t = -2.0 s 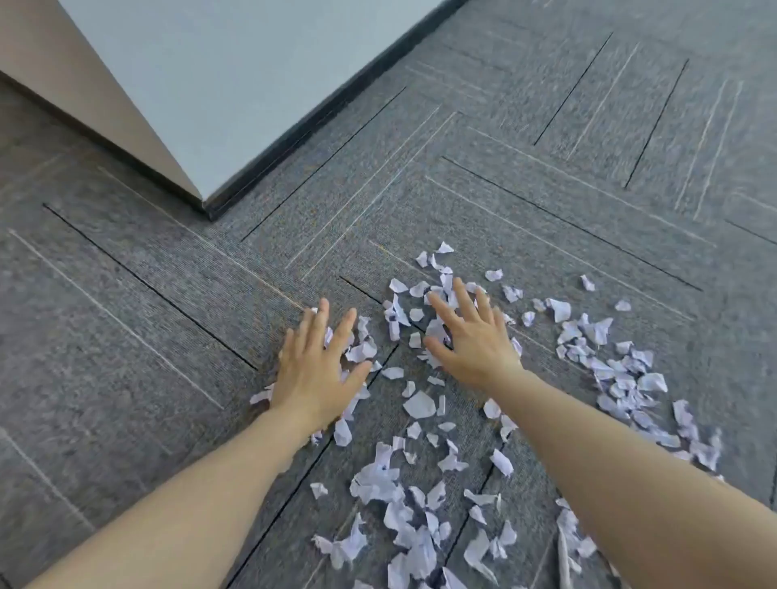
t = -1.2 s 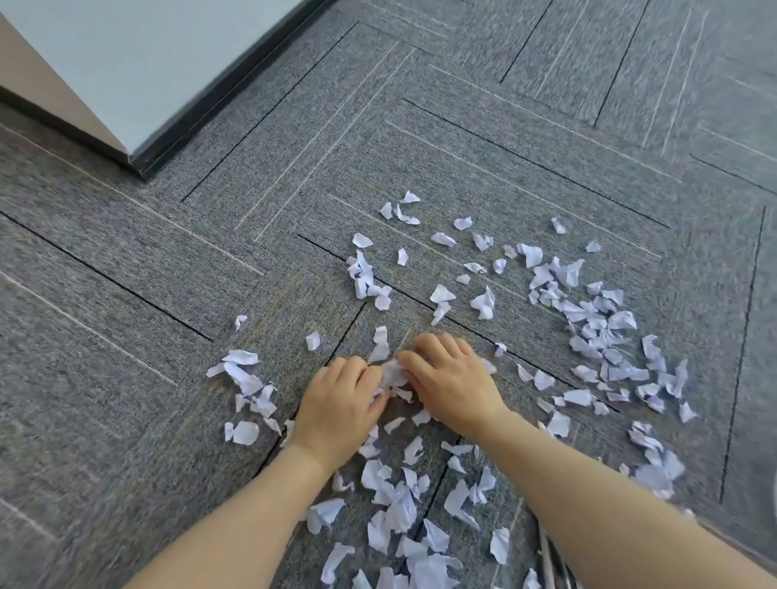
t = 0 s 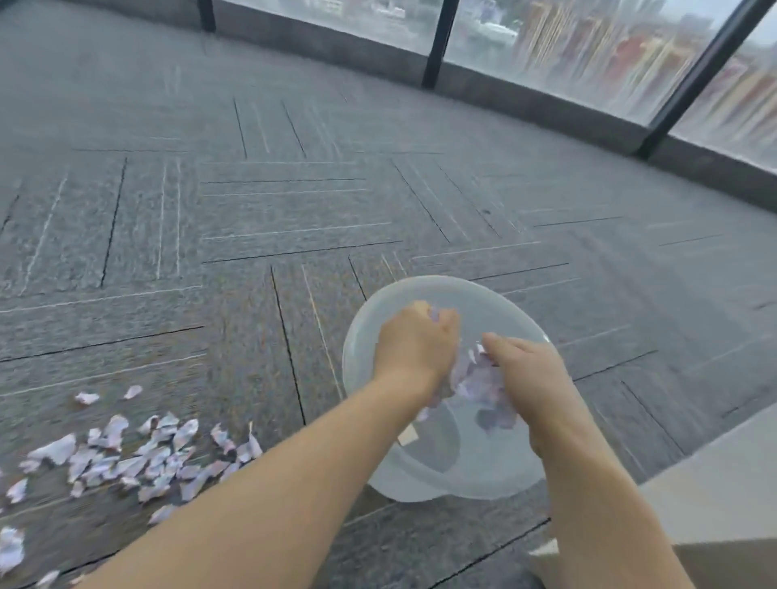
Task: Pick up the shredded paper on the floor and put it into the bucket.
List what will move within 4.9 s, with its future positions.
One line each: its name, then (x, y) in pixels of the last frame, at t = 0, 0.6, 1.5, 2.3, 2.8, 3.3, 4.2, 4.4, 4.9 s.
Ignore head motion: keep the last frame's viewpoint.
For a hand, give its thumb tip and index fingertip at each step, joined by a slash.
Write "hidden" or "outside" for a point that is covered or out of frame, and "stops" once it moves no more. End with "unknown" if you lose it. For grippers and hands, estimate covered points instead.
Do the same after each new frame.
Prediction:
shredded white paper scraps: (476, 379) (158, 495) (76, 525) (15, 575) outside (33, 557) (213, 328) (441, 323) (246, 552)
left hand: (444, 307)/(445, 336) (156, 365)/(187, 374) outside outside outside (9, 556)/outside (239, 279)/(212, 342) (433, 273)/(412, 312) (319, 279)/(351, 312)
right hand: (486, 338)/(480, 368) (199, 355)/(178, 366) (65, 432)/(77, 391) outside outside outside/(18, 522) (309, 270)/(316, 314) (478, 300)/(469, 335) (395, 314)/(374, 330)

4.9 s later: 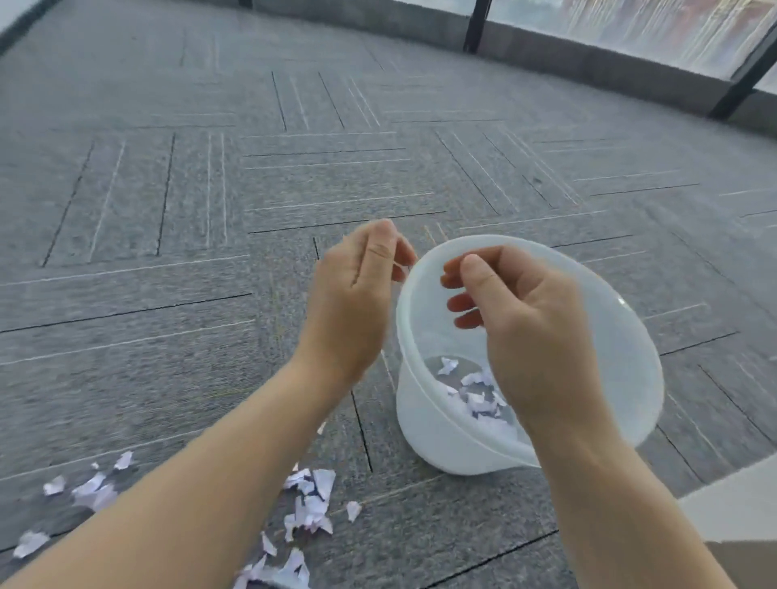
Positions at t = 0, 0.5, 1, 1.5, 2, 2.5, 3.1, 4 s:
shredded white paper scraps: (310, 500) (310, 500) (173, 513) (215, 475) (237, 268) (490, 401) (490, 401) outside
left hand: (379, 220)/(411, 260) (173, 482)/(157, 442) (245, 557)/(248, 466) (232, 476)/(224, 487) (290, 251)/(293, 313) (510, 300)/(485, 334) (139, 428)/(157, 407) outside
right hand: (466, 254)/(441, 274) (261, 450)/(263, 406) (272, 544)/(257, 472) (268, 463)/(261, 461) (338, 255)/(336, 284) (562, 285)/(548, 304) (215, 416)/(209, 396) (51, 573)/(39, 523)

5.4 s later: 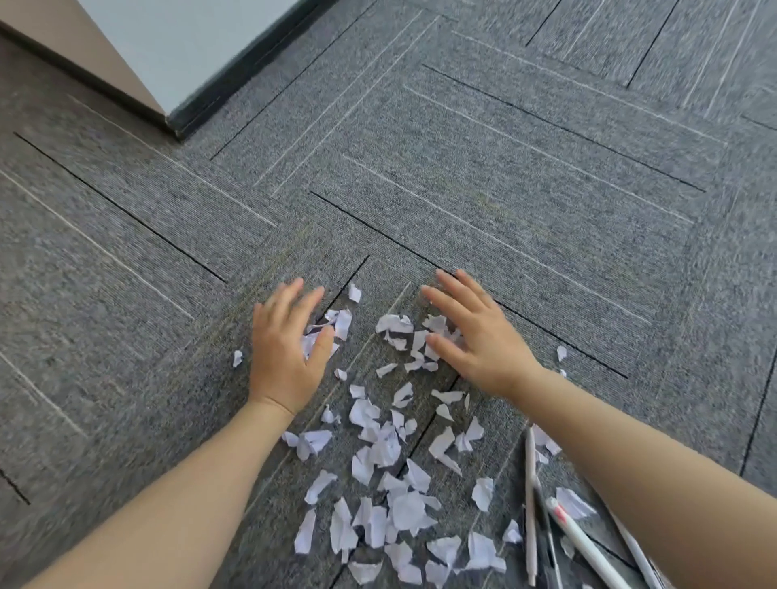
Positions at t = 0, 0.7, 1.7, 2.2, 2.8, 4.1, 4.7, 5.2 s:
shredded white paper scraps: (382, 401) (377, 437) outside hidden outside outside (389, 558) (394, 456)
left hand: (330, 321)/(321, 288) (375, 451)/(357, 370) outside/(772, 237) unknown
right hand: (426, 330)/(422, 284) (400, 471)/(380, 374) outside unknown

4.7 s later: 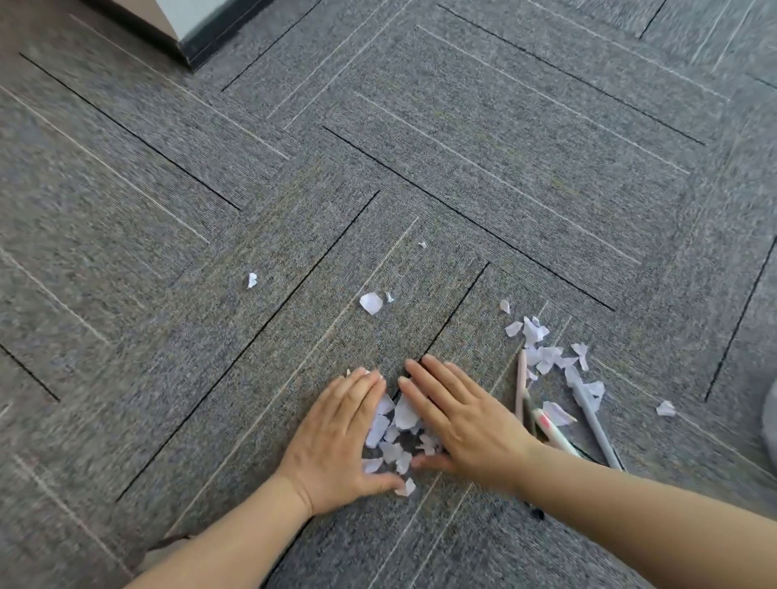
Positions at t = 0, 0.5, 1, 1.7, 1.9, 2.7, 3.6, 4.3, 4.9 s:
shredded white paper scraps: (397, 431) (402, 356) outside outside outside (503, 352) (540, 333) (579, 385) (553, 394)
left hand: (406, 480)/(378, 381) (386, 355)/(374, 357) outside/(770, 206) outside outside (485, 402)/(480, 342) (526, 337)/(519, 306) (508, 318)/(484, 326) (510, 318)/(486, 329)
right hand: (408, 462)/(405, 376) (433, 360)/(419, 355) outside outside unknown

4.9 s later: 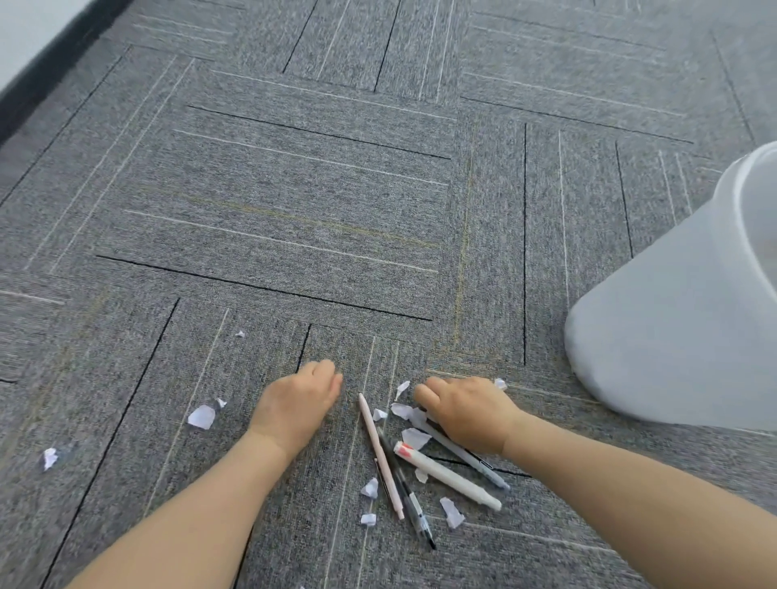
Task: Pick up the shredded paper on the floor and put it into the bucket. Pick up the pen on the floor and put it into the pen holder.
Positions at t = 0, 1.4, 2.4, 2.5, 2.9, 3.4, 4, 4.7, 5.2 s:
shredded white paper scraps: (415, 415) (413, 435) (413, 435) (413, 435) (413, 435) (413, 435) (26, 462) (343, 508) (360, 497)
left hand: (337, 373)/(323, 391) (272, 333)/(276, 328) (216, 390)/(210, 399) (210, 395)/(207, 405) (189, 406)/(193, 397) (178, 418)/(173, 423) (42, 454)/(26, 442) (97, 446)/(98, 456) (263, 532)/(275, 531)
right hand: (436, 401)/(429, 399) (318, 327)/(305, 318) (305, 399)/(298, 393) (306, 402)/(297, 393) (291, 385)/(296, 390) (275, 369)/(270, 363) (147, 496)/(138, 466) (222, 444)/(221, 457) (342, 517)/(360, 458)

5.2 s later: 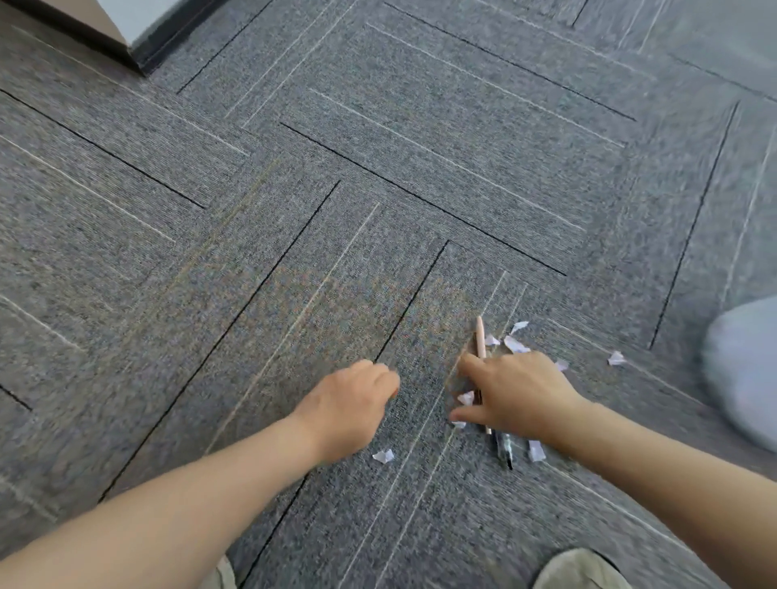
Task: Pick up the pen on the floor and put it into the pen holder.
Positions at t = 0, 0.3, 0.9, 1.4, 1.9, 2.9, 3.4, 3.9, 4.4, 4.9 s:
shredded white paper scraps: (469, 398) (389, 457) (520, 367) (515, 347) (600, 343) (531, 357) (514, 315) (516, 314) (517, 333) (540, 356)
left hand: (372, 396)/(383, 399) (403, 475)/(384, 445) (464, 350)/(481, 349) (504, 346)/(495, 333) (516, 316)/(513, 322) (537, 349)/(530, 340) (510, 310)/(512, 316) (516, 312)/(509, 307) (514, 323)/(520, 325) (541, 357)/(534, 353)
right hand: (446, 409)/(468, 371) (441, 416)/(459, 397) (547, 353)/(530, 359) (513, 369)/(514, 366) (592, 343)/(594, 344) (586, 348)/(587, 359) (617, 351)/(628, 356) (631, 350)/(616, 350) (608, 356)/(605, 365) (576, 385)/(558, 390)

